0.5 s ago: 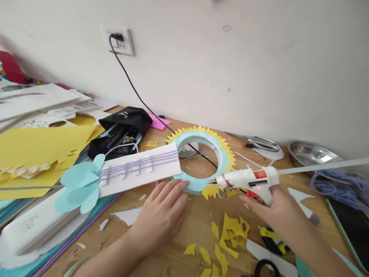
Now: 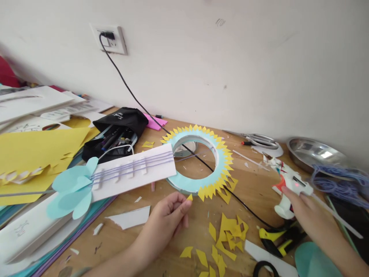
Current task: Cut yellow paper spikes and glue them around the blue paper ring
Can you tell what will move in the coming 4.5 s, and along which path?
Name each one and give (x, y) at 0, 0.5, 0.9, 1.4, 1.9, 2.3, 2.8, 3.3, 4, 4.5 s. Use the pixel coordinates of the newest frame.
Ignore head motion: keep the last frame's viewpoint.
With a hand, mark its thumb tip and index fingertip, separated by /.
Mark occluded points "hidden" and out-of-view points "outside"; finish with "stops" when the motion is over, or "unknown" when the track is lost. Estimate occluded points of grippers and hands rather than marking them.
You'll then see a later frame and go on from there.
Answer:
white hot glue gun: (291, 183) (272, 185) stops
yellow paper spike: (190, 198) (193, 197) (192, 201) (190, 203) (191, 202) (191, 194) (193, 190) (194, 188) stops
left hand: (193, 196)/(186, 213) (197, 196)/(190, 215) (195, 204)/(183, 228) (195, 207)/(185, 232) (197, 208)/(188, 232) (194, 198)/(190, 224) (194, 194)/(193, 220) (196, 193)/(193, 219) stops
right hand: (280, 185)/(280, 202) (254, 217)/(252, 223) (204, 218)/(197, 220) (195, 218)/(198, 230) (198, 218)/(196, 219) (200, 210)/(194, 205) (203, 206)/(195, 201) (202, 204)/(195, 201) (205, 204)/(195, 198) (206, 204)/(197, 198)

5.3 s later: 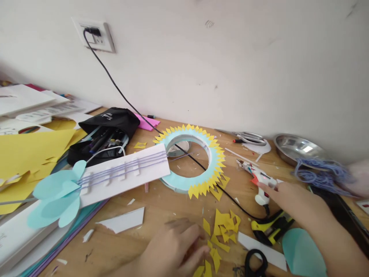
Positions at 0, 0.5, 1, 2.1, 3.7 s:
white hot glue gun: (262, 178) (287, 148) (235, 186) (230, 191) (257, 173)
left hand: (205, 241)/(201, 249) (214, 263)/(204, 252) (167, 195)/(173, 195) (169, 194)/(173, 192) (175, 248)/(176, 258)
right hand: (257, 179)/(273, 197) (266, 165)/(266, 167) (231, 195)/(239, 184) (240, 197)/(242, 197) unknown

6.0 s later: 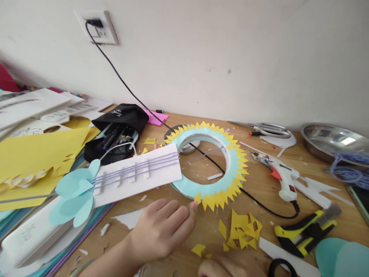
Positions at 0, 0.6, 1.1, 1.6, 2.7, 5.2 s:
left hand: (191, 208)/(192, 217) (191, 209)/(194, 208) (192, 214)/(196, 207) (193, 214)/(197, 206) (193, 218)/(199, 207) (183, 205)/(197, 194)

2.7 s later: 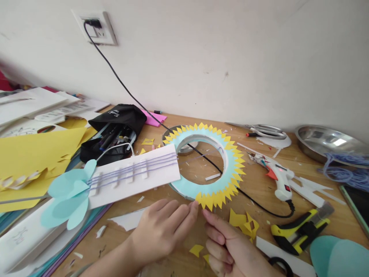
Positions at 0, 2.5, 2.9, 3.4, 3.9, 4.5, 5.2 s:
left hand: (191, 217)/(197, 206) (181, 205)/(195, 194) (182, 200)/(191, 188) stops
right hand: (197, 204)/(218, 233) (244, 238)/(237, 244) (255, 169)/(245, 168) (250, 168)/(242, 170) (254, 167)/(244, 167) (249, 168)/(240, 167) (268, 154)/(266, 161)

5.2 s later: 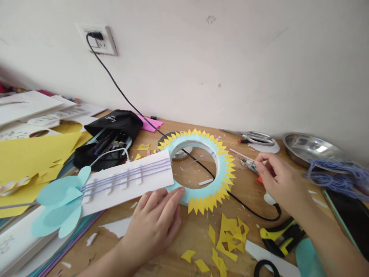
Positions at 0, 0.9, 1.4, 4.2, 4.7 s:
right hand: (255, 160)/(253, 166) (233, 183)/(230, 189) (226, 180)/(238, 189) (276, 226)/(275, 233) (225, 212)/(222, 221)

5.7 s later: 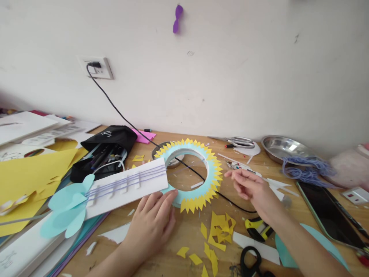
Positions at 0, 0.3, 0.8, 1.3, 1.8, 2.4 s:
right hand: (229, 175)/(231, 182) (229, 183)/(237, 192) (230, 184)/(228, 195) (219, 168)/(219, 177) (239, 154)/(239, 160) (229, 174)/(231, 185)

